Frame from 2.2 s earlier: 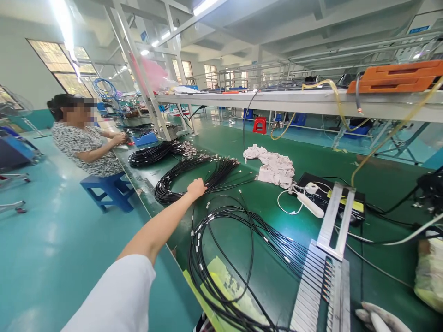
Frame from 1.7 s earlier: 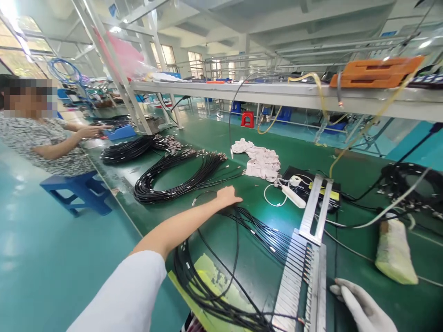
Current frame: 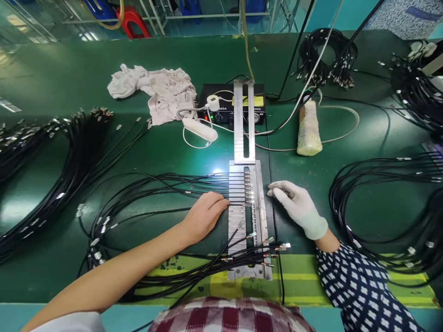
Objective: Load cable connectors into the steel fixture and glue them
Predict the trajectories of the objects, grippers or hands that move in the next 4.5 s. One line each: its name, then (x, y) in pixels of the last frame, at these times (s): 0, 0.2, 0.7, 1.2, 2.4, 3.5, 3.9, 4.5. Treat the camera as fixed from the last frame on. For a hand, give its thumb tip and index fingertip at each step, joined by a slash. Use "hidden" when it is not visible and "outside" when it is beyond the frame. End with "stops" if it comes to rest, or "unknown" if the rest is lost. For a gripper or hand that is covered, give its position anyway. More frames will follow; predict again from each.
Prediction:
looped bundle of black cables: (97, 235) (97, 235) (97, 235) (97, 235) (97, 235) (105, 252) (102, 253) (98, 234)
black cable with metal connectors: (152, 213) (155, 211) (154, 210) (154, 210) (156, 207) (156, 207) (172, 264) (127, 274)
left hand: (224, 207)/(230, 205) (223, 207)/(229, 204) (225, 208)/(234, 206) (228, 209)/(236, 206) (232, 211)/(240, 206) (158, 298)/(153, 272) (146, 303)/(151, 274) (142, 267)/(140, 229)
right hand: (274, 190)/(270, 190) (274, 190)/(270, 190) (274, 190)/(269, 190) (274, 190)/(269, 190) (274, 188)/(270, 187) (194, 256)/(204, 247) (197, 231)/(204, 225) (243, 264)/(234, 245)

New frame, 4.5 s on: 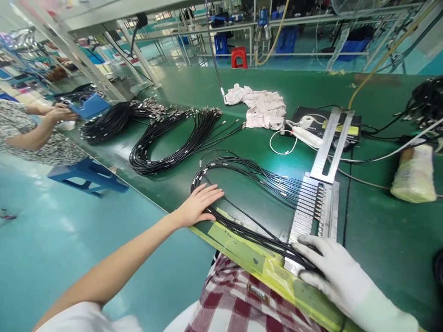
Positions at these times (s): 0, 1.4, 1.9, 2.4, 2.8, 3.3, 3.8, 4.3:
looped bundle of black cables: (198, 184) (202, 158) stops
black cable with metal connectors: (248, 216) (248, 216) (252, 191) (256, 180) (279, 167) (277, 167) (265, 173) (253, 173)
left hand: (217, 220)/(223, 194) (218, 186)/(210, 179) (219, 179)/(215, 180) (269, 196)/(267, 199) (292, 198)/(300, 201) (291, 198)/(300, 203) (286, 200)/(298, 203) (294, 202)/(291, 205)
right hand: (303, 266)/(295, 245) (298, 243)/(296, 227) (350, 227)/(344, 218) (350, 215)/(343, 211) stops

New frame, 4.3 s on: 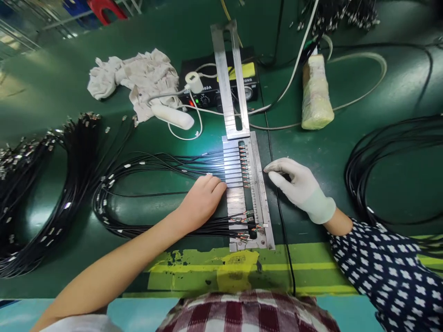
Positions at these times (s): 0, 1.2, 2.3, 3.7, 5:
black cable with metal connectors: (149, 195) (137, 224) (137, 223) (138, 221) (152, 195)
left hand: (222, 191)/(223, 193) (237, 222)/(236, 225) (236, 221)/(235, 227) (235, 223)/(234, 228) (222, 189)/(231, 188)
right hand: (271, 173)/(267, 175) (237, 217)/(249, 225) (239, 218)/(253, 229) (239, 214)/(251, 228) (274, 168)/(272, 177)

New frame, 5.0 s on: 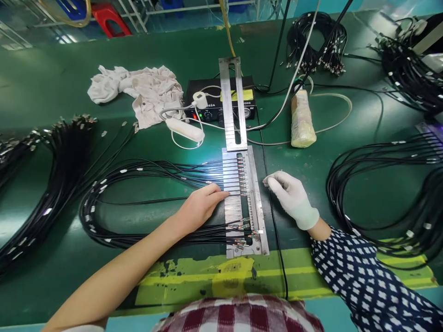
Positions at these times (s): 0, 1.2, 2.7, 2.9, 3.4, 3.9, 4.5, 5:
black cable with metal connectors: hidden (156, 235) (152, 218) stops
left hand: (221, 197)/(229, 196) (221, 224)/(218, 223) (216, 224)/(218, 222) (212, 226)/(212, 229) (226, 205)/(231, 207) (229, 208)/(237, 205) (224, 210)/(238, 205) (231, 227)/(236, 222)
right hand: (269, 178)/(266, 187) (268, 183)/(266, 190) (267, 188)/(265, 195) stops

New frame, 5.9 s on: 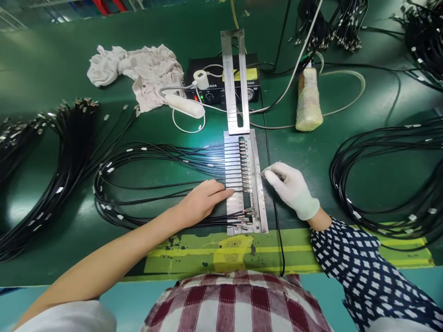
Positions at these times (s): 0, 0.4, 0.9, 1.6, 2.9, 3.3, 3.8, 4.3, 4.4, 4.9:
black cable with metal connectors: hidden hidden hidden (161, 218) (177, 196) (175, 196) (168, 197) stops
black cable with metal connectors: hidden hidden hidden hidden hidden hidden hidden (163, 221) (163, 220) (168, 213)
left hand: (218, 194)/(233, 192) (218, 197)/(231, 191) (237, 193)/(246, 190) (222, 209)/(227, 206) (217, 199)/(233, 195) (218, 198)/(235, 195) (231, 201)/(241, 197) (224, 213)/(228, 209) (223, 213)/(227, 210) (225, 204)/(230, 200)
right hand: (266, 171)/(265, 179) (265, 171)/(265, 180) (265, 172)/(264, 177) (266, 173)/(264, 177) (267, 180)/(266, 187) (267, 179)/(266, 187) (268, 179)/(267, 187) (271, 186)/(268, 193) stops

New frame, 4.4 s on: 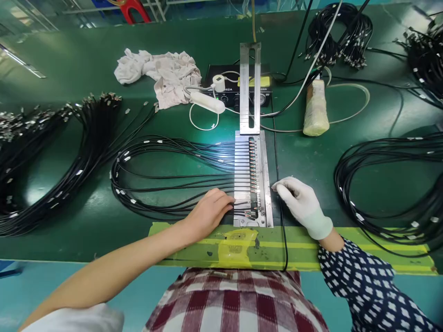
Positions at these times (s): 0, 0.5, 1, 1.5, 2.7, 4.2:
black cable with metal connectors: (176, 205) (181, 199) (183, 195) (180, 196) (171, 202) (173, 205)
left hand: (231, 205)/(235, 203) (234, 196)/(238, 194) (233, 198)/(239, 195) (225, 200)/(238, 195) (220, 199)/(238, 199) (227, 214)/(233, 214)

